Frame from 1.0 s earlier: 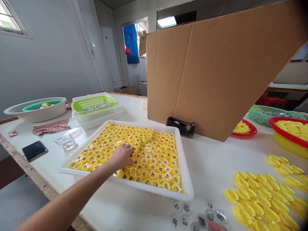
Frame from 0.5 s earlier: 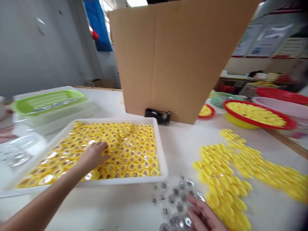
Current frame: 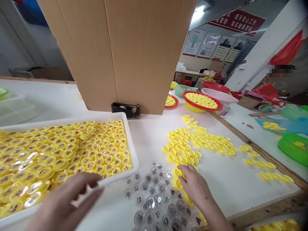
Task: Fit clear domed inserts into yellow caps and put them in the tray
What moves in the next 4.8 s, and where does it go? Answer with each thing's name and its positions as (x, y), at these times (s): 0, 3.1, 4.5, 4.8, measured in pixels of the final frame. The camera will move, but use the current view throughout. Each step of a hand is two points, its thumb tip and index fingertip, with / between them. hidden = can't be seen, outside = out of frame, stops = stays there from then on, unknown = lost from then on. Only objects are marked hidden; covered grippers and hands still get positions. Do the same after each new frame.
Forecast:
yellow plastic cap: hidden (142, 192) (140, 201) (143, 201)
right hand: (184, 175)/(179, 170) (150, 187)/(140, 186) (149, 205)/(137, 199) (146, 215)/(149, 200)

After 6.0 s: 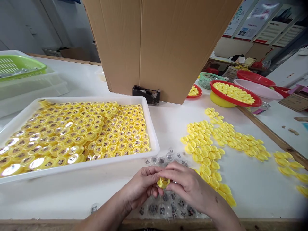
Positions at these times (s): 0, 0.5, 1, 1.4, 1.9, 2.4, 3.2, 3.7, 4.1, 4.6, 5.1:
yellow plastic cap: (163, 183) (162, 180) (162, 179) (162, 179) (162, 180) (162, 178) (161, 177) (162, 178) (162, 178) (160, 179) (162, 174)
left hand: (164, 173)/(168, 176) (161, 171)/(164, 174) (160, 169)/(162, 175) (160, 169)/(165, 173) (160, 170)/(164, 176) (159, 170)/(164, 174) (160, 170)/(164, 173) (159, 171)/(164, 172) (160, 171)/(164, 172) (160, 171)/(162, 173) (168, 179)/(170, 169)
right hand: (170, 184)/(156, 176) (163, 185)/(162, 176) (172, 182)/(158, 171) (164, 185)/(163, 170) (172, 182)/(159, 172) (167, 183)/(161, 172) (166, 181)/(158, 168) (166, 181)/(158, 169) (166, 181)/(159, 168) (164, 180)/(158, 177) (165, 180)/(160, 174)

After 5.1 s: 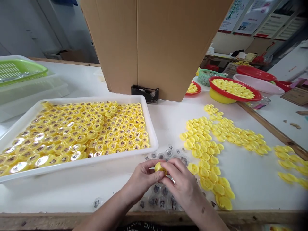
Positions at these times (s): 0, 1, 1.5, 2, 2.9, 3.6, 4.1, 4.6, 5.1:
yellow plastic cap: (160, 169) (159, 165) (109, 115) hidden hidden hidden hidden hidden hidden
yellow plastic cap: hidden hidden hidden hidden (189, 168) (162, 166) (162, 167) (164, 164) (159, 163)
left hand: (166, 173)/(168, 163) (160, 181)/(161, 156) (113, 121)/(112, 116) (109, 119)/(105, 114) (165, 171)/(167, 169) (162, 162)/(163, 157) (162, 162)/(164, 159) (164, 169)/(163, 160) (168, 168)/(165, 159)

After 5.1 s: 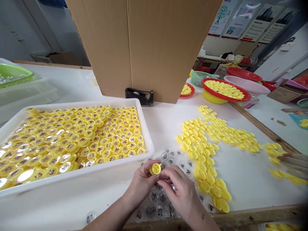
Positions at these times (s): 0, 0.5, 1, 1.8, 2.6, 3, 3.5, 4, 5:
yellow plastic cap: (155, 169) (131, 177) (126, 182) (124, 178) (140, 183) (147, 176) (151, 179) (150, 177) (151, 176)
clear domed insert: hidden hidden hidden hidden hidden (149, 175) (155, 179) (153, 179) (153, 177)
left hand: (164, 174)/(161, 164) (139, 179)/(136, 170) (124, 178)/(130, 171) (123, 177)/(127, 168) (139, 184)/(142, 173) (146, 180)/(147, 166) (151, 184)/(153, 170) (150, 178)/(151, 167) (152, 179)/(150, 170)
right hand: (163, 180)/(161, 179) (169, 177)/(166, 182) (155, 197)/(154, 206) (155, 177)/(151, 180) (154, 174)/(150, 173) (154, 180)/(148, 177) (159, 184)/(152, 177) (157, 183)/(151, 176) (156, 183)/(152, 174)

